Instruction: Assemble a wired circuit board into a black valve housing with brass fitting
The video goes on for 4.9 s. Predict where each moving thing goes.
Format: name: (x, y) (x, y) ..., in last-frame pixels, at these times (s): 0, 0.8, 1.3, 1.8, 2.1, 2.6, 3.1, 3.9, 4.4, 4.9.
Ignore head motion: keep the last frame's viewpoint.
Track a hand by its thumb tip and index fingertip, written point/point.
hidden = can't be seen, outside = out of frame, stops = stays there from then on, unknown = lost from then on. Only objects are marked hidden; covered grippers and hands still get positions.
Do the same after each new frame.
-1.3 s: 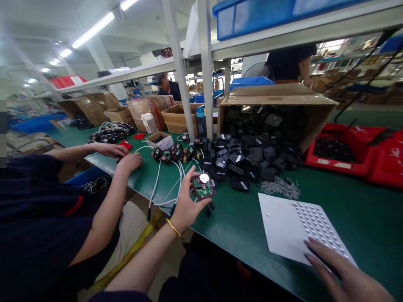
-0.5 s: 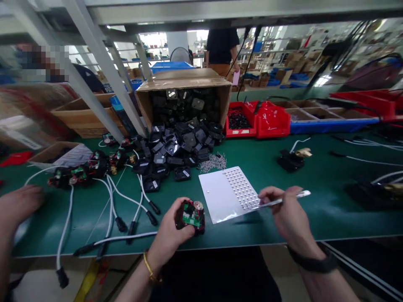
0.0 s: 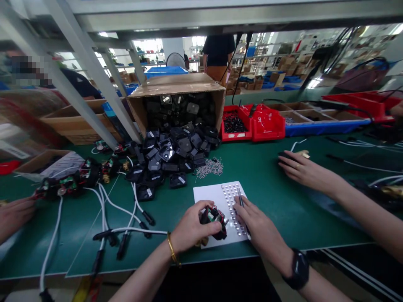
black valve housing with circuit board, brass fitting and white cable: (214, 221) (218, 230) (230, 214) (229, 216) (228, 214) (228, 214) (203, 195) (202, 197) stops
white sheet of round silver stickers: (223, 213) (224, 224) stops
black tweezers: (241, 200) (243, 191) (250, 192) (247, 193) (248, 191) (248, 191) (247, 192) (239, 193) (234, 201) (233, 200)
left hand: (222, 225)/(217, 208) (228, 240)/(221, 213) (243, 229)/(224, 193) (240, 227)/(224, 194) (240, 227)/(226, 195) (239, 227)/(226, 196) (213, 211)/(202, 184) (211, 213)/(198, 186) stops
right hand: (242, 216)/(233, 206) (257, 181)/(235, 184) (233, 188)/(236, 190) (233, 188)/(234, 192) (234, 188)/(235, 192) (234, 188)/(234, 192) (234, 188)/(235, 192) (230, 192)/(232, 192) (221, 198)/(222, 197) (218, 199)/(220, 196)

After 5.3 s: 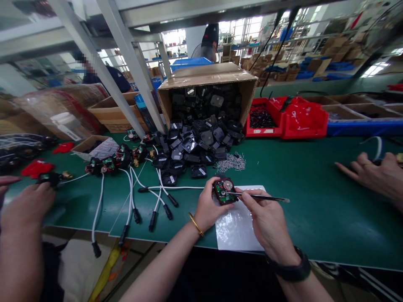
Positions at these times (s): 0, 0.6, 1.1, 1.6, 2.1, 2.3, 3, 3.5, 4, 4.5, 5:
black valve housing with circuit board, brass fitting and white cable: (225, 190) (226, 190) (226, 191) (227, 189) (227, 189) (226, 186) (229, 190) (230, 189) (245, 206) (234, 201) (239, 201)
black tweezers: (260, 197) (259, 196) (259, 194) (305, 222) (235, 142) (223, 129) (303, 175) hidden hidden hidden (265, 209)
black plastic housing cover: hidden hidden hidden hidden (200, 143) (209, 135) (303, 198) (299, 186) (260, 203) (245, 204) (242, 205)
left hand: (234, 208)/(220, 180) (237, 208)/(220, 176) (235, 206)/(223, 179) (229, 201)/(229, 191) (225, 203)/(217, 175) (224, 200)/(221, 177) (229, 197)/(223, 180) (235, 199)/(223, 176) (252, 222)/(246, 191) (242, 222)/(235, 192) (237, 193)/(237, 190)
right hand: (242, 193)/(243, 191) (242, 192)/(243, 190) (243, 190)/(244, 189) (269, 187)/(261, 180) (203, 149)/(203, 145) (212, 135)/(215, 138) (298, 180)/(303, 181) (291, 186)/(285, 179) (260, 199)/(250, 190) (243, 211)/(242, 190) (245, 211)/(242, 201)

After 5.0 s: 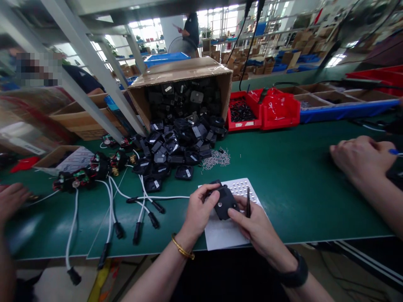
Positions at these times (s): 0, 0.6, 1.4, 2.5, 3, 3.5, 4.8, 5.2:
black tweezers: (248, 204) (247, 212) hidden hidden hidden hidden (245, 193) (243, 192)
left hand: (220, 192)/(221, 188) (222, 191)/(225, 190) (171, 184)/(174, 180) (205, 173)/(207, 173) unknown
right hand: (229, 210)/(227, 198) (225, 213)/(227, 206) (240, 199)/(225, 191) (239, 153)/(243, 153) (229, 157)/(233, 151) unknown

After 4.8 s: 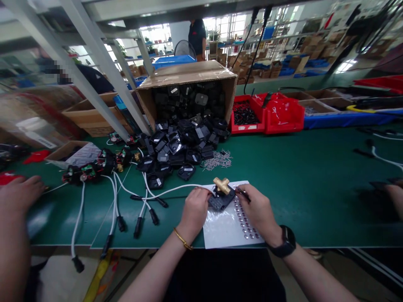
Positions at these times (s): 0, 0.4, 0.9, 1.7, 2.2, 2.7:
black valve housing with circuit board, brass fitting and white cable: (221, 196) (221, 198) (220, 194) (220, 187) (223, 186) (223, 186)
black tweezers: (244, 195) (242, 194) (244, 194) (229, 154) (242, 153) (252, 198)
black plastic housing cover: (222, 204) (221, 206) (221, 201) (219, 193) (223, 191) (223, 191)
left hand: (208, 197)/(213, 198) (208, 208)/(214, 200) (218, 207)/(211, 198) (213, 194)/(219, 179) (195, 179)/(196, 177) unknown
right hand: (239, 193)/(236, 192) (238, 192)/(233, 192) (237, 196)/(231, 194) (235, 159)/(234, 161) (244, 159)/(242, 161) (247, 205)/(240, 209)

